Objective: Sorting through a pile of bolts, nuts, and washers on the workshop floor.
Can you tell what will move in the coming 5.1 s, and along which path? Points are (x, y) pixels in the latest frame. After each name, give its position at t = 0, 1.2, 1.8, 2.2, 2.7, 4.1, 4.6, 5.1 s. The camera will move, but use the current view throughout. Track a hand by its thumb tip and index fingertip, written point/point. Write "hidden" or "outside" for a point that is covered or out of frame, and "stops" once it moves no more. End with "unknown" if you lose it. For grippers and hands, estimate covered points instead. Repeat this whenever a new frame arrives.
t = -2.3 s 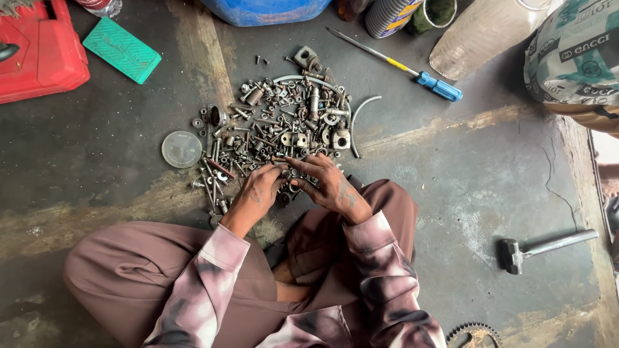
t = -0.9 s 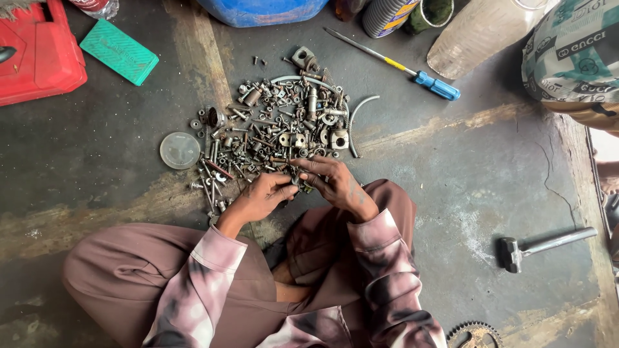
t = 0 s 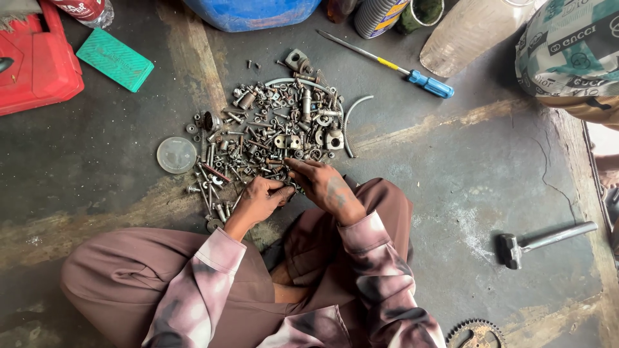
small steel bolt with nut and washers: (278, 161) (286, 158) (287, 171) (289, 172) (289, 176) (290, 173) (290, 174) hidden
left hand: (294, 191)/(284, 197) (274, 172)/(275, 161) (280, 176)/(281, 164) (278, 180)/(284, 165) (281, 181)/(287, 170) (287, 182)/(284, 169) (289, 186)/(284, 171) (280, 176)/(276, 166)
right hand: (291, 176)/(286, 158) (293, 166)/(290, 151) (293, 171)/(284, 162) (293, 171)/(285, 163) (292, 175)/(290, 171) (294, 171)/(290, 168) (294, 170)/(292, 171) (301, 172)/(303, 162)

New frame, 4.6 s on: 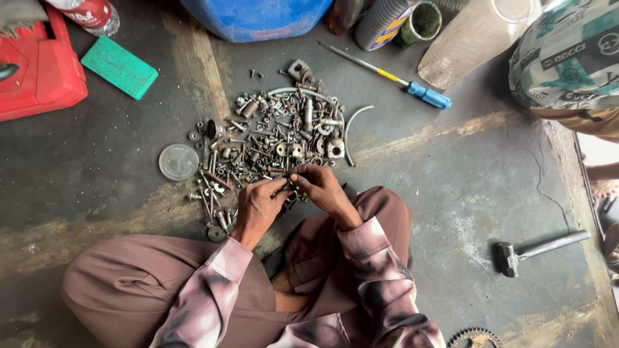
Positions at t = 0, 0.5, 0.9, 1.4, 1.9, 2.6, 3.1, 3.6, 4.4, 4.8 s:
left hand: (288, 192)/(284, 177) (279, 182)/(276, 172) (294, 186)/(298, 173) (270, 180)/(274, 168) (280, 170)/(275, 160) (268, 173)/(263, 171) (273, 170)/(266, 177) (271, 167)/(267, 176) (277, 176)/(263, 179) (276, 179)/(271, 174)
right hand: (293, 176)/(291, 177) (300, 178)/(301, 168) (278, 192)/(277, 184) (307, 175)/(295, 174) (296, 164)/(292, 187) (292, 169)/(288, 188) (290, 171)/(285, 187) (289, 173)/(283, 188) (276, 193)/(284, 186) (281, 194)/(289, 191)

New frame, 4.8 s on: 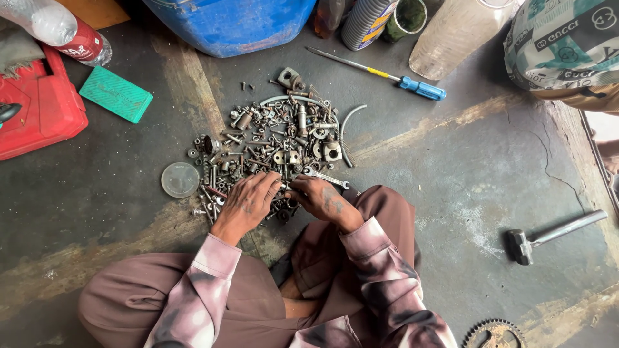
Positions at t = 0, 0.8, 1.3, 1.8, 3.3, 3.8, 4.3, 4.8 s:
small steel bolt with nut and washers: (284, 188) (287, 192) (283, 186) (280, 180) hidden (311, 179) (314, 181) (286, 191)
left hand: (279, 181)/(275, 177) (283, 184)/(276, 188) (272, 172)/(271, 200) (270, 169)/(273, 196) (240, 167)/(239, 158) (228, 185)/(232, 179) (198, 195)/(200, 195) (286, 195)/(280, 177)
right hand: (286, 195)/(295, 192) (287, 203)/(293, 195) (295, 185)/(301, 179) (288, 180)/(288, 178) (328, 165)/(330, 161) (317, 175)/(319, 172) (310, 185)/(306, 175) (294, 194)/(291, 184)

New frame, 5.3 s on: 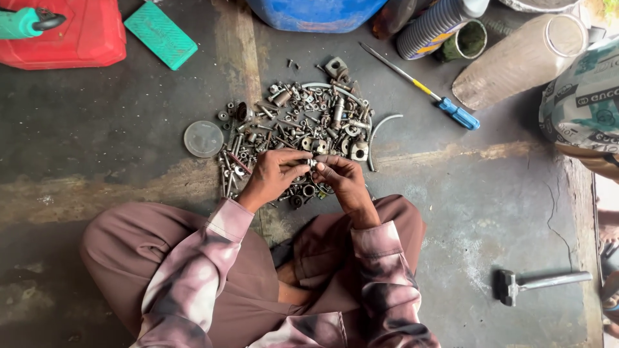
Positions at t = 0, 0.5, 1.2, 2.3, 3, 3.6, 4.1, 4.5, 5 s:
right hand: (320, 166)/(315, 162) (318, 163)/(311, 161) (314, 167)/(308, 161) (315, 169)/(312, 161) (314, 169)/(310, 158) (314, 169)/(311, 159) (318, 166)/(310, 168) (319, 163)/(315, 168) (328, 153)/(317, 161)

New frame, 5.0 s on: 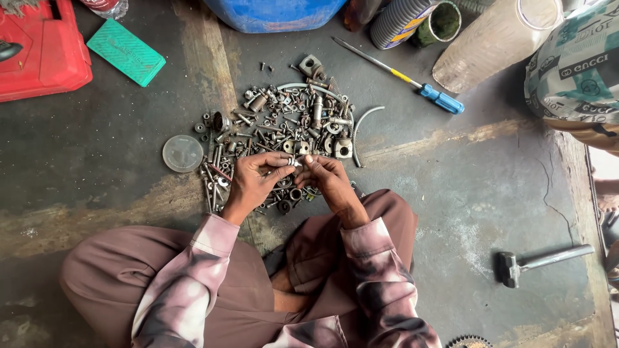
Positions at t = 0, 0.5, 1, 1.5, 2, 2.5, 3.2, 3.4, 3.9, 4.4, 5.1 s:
small steel bolt with nut and washers: (295, 161) (293, 161) (294, 163) (295, 168) (289, 211) (341, 282) (427, 286) (399, 246) (346, 193) (323, 167) (321, 168)
left hand: (290, 169)/(288, 161) (288, 168)/(288, 161) (289, 170)/(287, 164) (289, 174)/(287, 163) (284, 208)/(281, 202) (348, 307)/(334, 285) outside outside (344, 216)/(334, 182) (320, 172)/(314, 162) (317, 173)/(310, 168)
right hand: (311, 157)/(300, 166) (301, 165)/(298, 161) (292, 172)/(295, 155) (299, 174)/(301, 154) (299, 219)/(297, 203) (351, 272)/(342, 263) (442, 284)/(419, 277) (427, 249)/(408, 246) (367, 181)/(354, 179) (339, 153)/(330, 161) (333, 160)/(327, 169)

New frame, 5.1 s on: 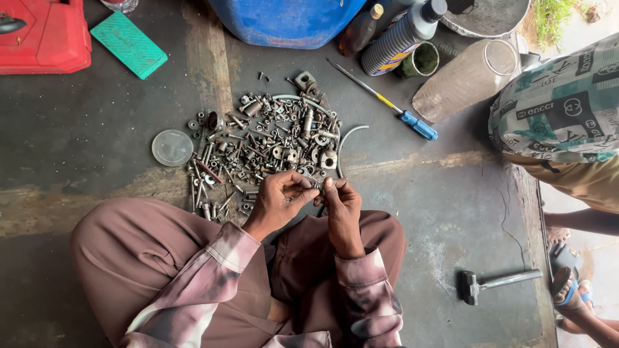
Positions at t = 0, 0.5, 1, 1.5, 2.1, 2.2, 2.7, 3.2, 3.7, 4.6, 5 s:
right hand: (329, 181)/(323, 189) (328, 181)/(320, 189) (328, 181)/(320, 187) (330, 179)/(320, 184) (320, 189)/(319, 178) (319, 190)/(319, 179) (315, 190)/(318, 174) (317, 191)/(322, 178) (313, 191)/(318, 177) (317, 194)/(323, 185) (325, 187)/(317, 182)

